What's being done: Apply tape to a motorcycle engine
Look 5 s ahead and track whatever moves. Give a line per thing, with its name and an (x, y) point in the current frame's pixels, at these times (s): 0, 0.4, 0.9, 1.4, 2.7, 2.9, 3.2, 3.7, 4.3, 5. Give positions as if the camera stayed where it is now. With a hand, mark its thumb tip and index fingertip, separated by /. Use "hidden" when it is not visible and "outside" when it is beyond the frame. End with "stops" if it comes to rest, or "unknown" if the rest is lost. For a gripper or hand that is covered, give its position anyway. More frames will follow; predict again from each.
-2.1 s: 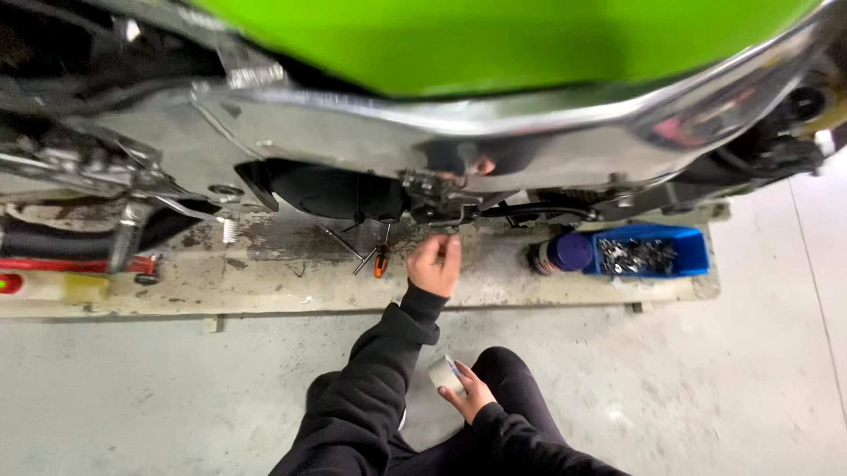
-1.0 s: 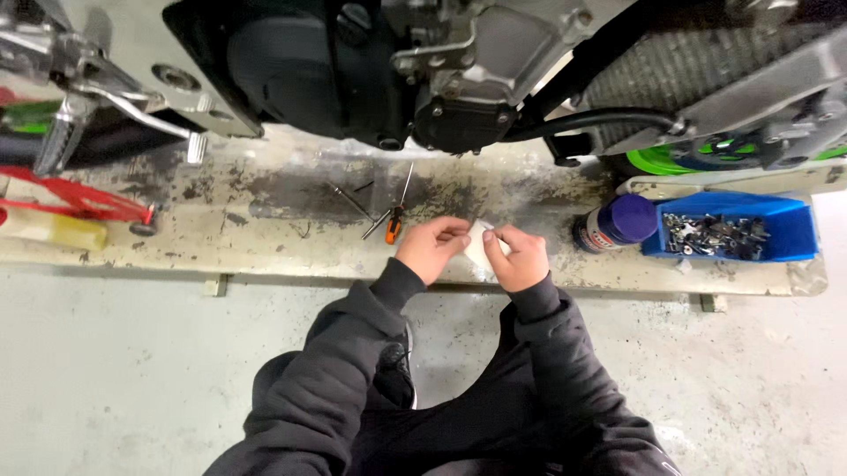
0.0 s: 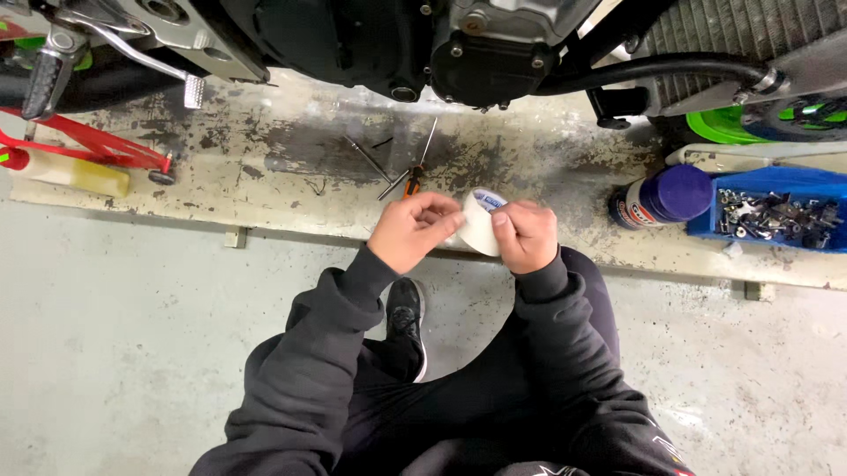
roll of white masking tape: (483, 221) (480, 217) (485, 213) (503, 199) stops
small scrap of white tape: hidden hidden hidden (432, 171) (461, 57) (460, 59) (464, 62) (465, 57) (469, 54) (470, 44)
left hand: (460, 218)/(460, 211) (456, 208)/(458, 204) (449, 196)/(451, 193) (417, 181)/(422, 175) (467, 60)/(431, 51) (464, 60)/(456, 76) (455, 66)/(449, 48) (459, 69)/(442, 41) (490, 42)/(463, 51) (471, 77)/(446, 74)
right hand: (500, 211)/(490, 227) (472, 231)/(479, 214) (481, 223)/(489, 207) (518, 211)/(522, 198) (515, 207)/(517, 199) (514, 207)/(515, 200) (514, 207)/(515, 201) (511, 208)/(512, 200) (518, 208)/(517, 202) (520, 207)/(521, 200)

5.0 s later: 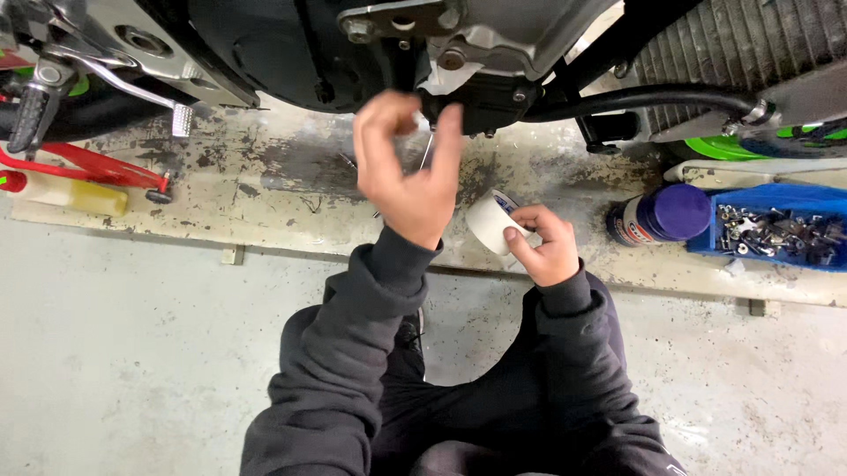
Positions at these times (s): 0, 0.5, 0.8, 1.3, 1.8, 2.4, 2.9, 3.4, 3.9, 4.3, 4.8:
roll of white masking tape: (495, 221) (507, 227) (548, 238) (553, 244) (553, 259) (543, 258) (531, 240) (506, 243) (492, 263) (496, 253) (491, 255)
left hand: (446, 108)/(419, 106) (517, 284)/(489, 187) (508, 255)/(515, 224) (505, 254)/(507, 237) (496, 255)/(503, 253) (486, 249)/(493, 245) (465, 227)/(467, 225) (445, 211)/(445, 210) (446, 214)/(446, 211) (415, 200)/(418, 196) (401, 200)/(403, 198)
right hand: (509, 229)/(510, 220) (534, 255)/(524, 238) (595, 238)/(577, 241) (601, 250)/(582, 246) (606, 260)/(587, 262) (582, 274)/(570, 272) (553, 243)/(554, 244) (500, 243)/(515, 234) (462, 256)/(486, 207) (488, 242)/(483, 211) (465, 238)/(476, 219)

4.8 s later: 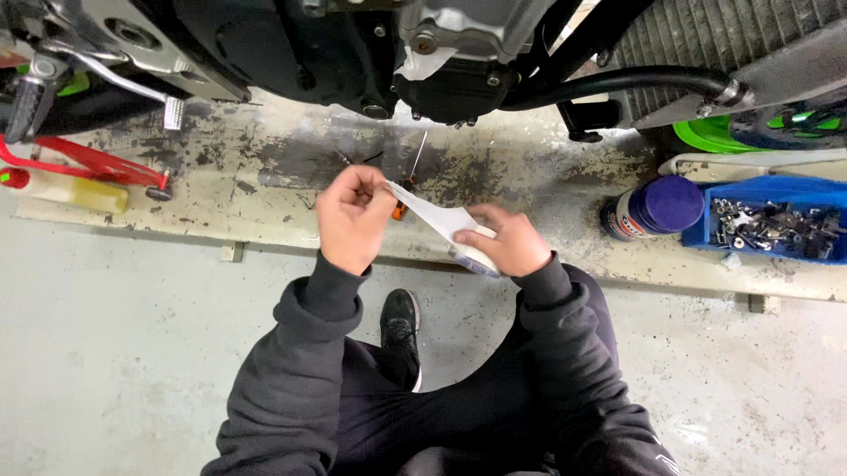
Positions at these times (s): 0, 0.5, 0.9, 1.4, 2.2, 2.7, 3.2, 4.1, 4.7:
roll of white masking tape: (479, 247) (506, 236) (516, 235) (491, 249) (482, 229) (482, 214) (477, 232) (470, 233) (470, 233)
long tapered strip of white tape: hidden hidden hidden hidden (446, 275) (383, 154) (393, 133) (431, 97) (423, 81)
left hand: (386, 190)/(388, 188) (377, 186)/(381, 187) (349, 173)/(339, 166) (461, 236)/(460, 216) (438, 218)/(441, 224) (393, 154)/(387, 145) (379, 107)/(355, 83) (390, 64)/(387, 58) (389, 55)/(389, 59)
right hand: (453, 230)/(466, 212) (490, 217)/(491, 208) (504, 216)/(504, 212) (483, 228)/(478, 225) (462, 247)/(459, 245) (462, 217)/(461, 206) (454, 243)/(460, 209) (443, 93)/(450, 118) (449, 85)/(458, 118)

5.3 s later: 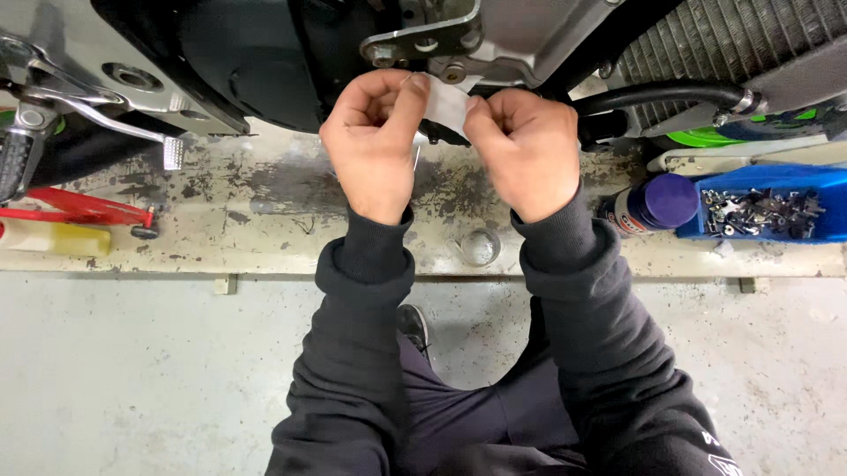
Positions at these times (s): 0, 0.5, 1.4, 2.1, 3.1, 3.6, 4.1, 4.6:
long tapered strip of white tape: (447, 104) (452, 101) (452, 98) (450, 98) (453, 93) (458, 94) (461, 97) (465, 94)
left hand: (415, 78)/(416, 85) (420, 74)/(419, 77) (418, 72)/(414, 80) (427, 77)/(425, 73) (423, 74)/(423, 67) (420, 79)/(415, 78) (465, 96)/(434, 79) (496, 107)/(431, 85)
right hand: (475, 102)/(495, 148) (478, 98)/(491, 137) (480, 95)/(489, 116) (470, 94)/(473, 86) (481, 83)/(483, 101) (485, 86)/(493, 87) (482, 97)/(523, 114) (499, 126)/(556, 127)

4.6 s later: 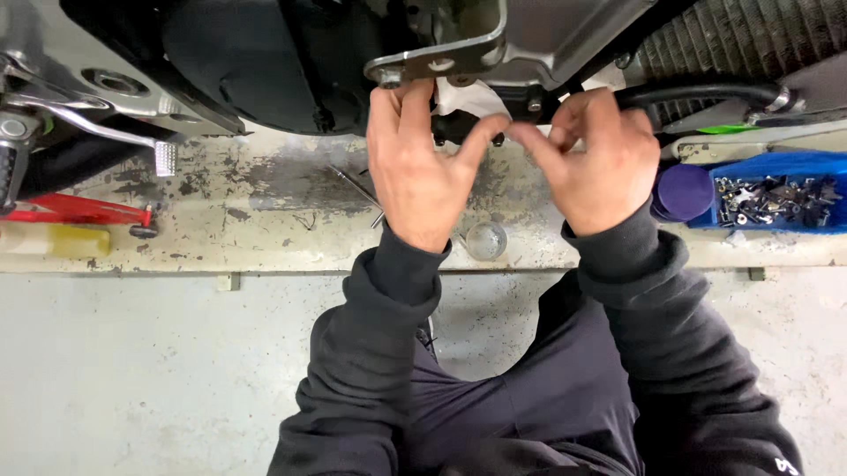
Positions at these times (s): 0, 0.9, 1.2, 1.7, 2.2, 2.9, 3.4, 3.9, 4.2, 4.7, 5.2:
roll of white masking tape: (486, 241) (486, 241) (486, 241) (486, 241) (486, 239) (524, 277) (530, 284) (527, 252) (542, 252) (565, 298) (546, 289)
left hand: (504, 114)/(435, 90) (485, 86)/(443, 75) (472, 89)/(439, 70) (468, 151)/(413, 111) (489, 236)/(484, 220) (499, 265)/(508, 223) (495, 248)/(493, 238) (474, 226)/(471, 226) (470, 236)/(467, 237) (471, 286)/(466, 289) (502, 253)/(431, 203)
right hand: (506, 129)/(567, 129) (515, 170)/(549, 166) (507, 203)/(531, 196) (480, 279)/(493, 253) (480, 255)/(488, 248) (532, 301)/(526, 284) (549, 302)/(543, 290) (524, 264)/(534, 251) (528, 255)/(542, 225) (538, 286)/(532, 266) (532, 281)/(530, 278)

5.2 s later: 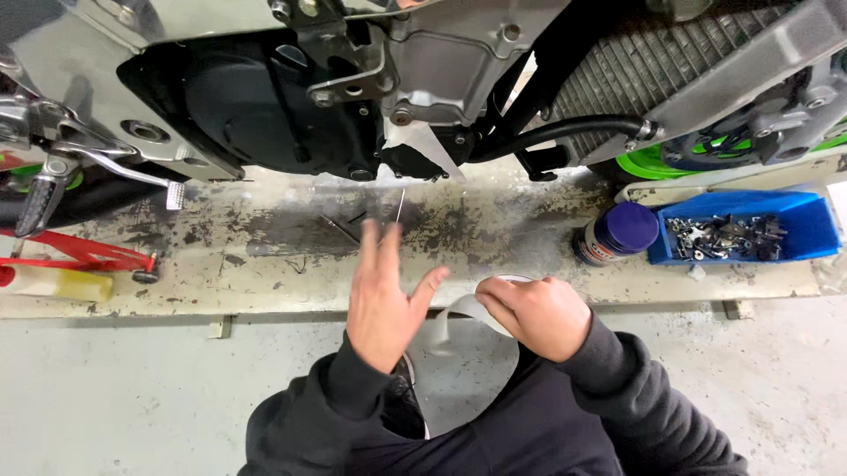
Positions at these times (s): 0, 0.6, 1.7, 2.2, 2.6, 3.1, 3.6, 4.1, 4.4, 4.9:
roll of white masking tape: (500, 303) (509, 286) (530, 264) (492, 276) (477, 291) (448, 321) stops
wide strip of white tape: hidden hidden (455, 245) (412, 196) (423, 191) (420, 189) (426, 163) stops
left hand: (447, 259)/(393, 224) (473, 275)/(479, 277) (457, 230)/(466, 230) (421, 189)/(419, 164) (429, 191)/(407, 134) (425, 168)/(401, 126) (413, 154)/(418, 169) (413, 144)/(418, 172) stops
right hand: (487, 295)/(486, 294) (487, 288)/(490, 277) (523, 283)/(529, 281) (468, 283)/(468, 256) (454, 276)/(469, 263) (438, 166)/(433, 162) (439, 126)/(451, 130) (440, 116)/(444, 125) (445, 117)/(440, 130) (445, 120)/(438, 131)

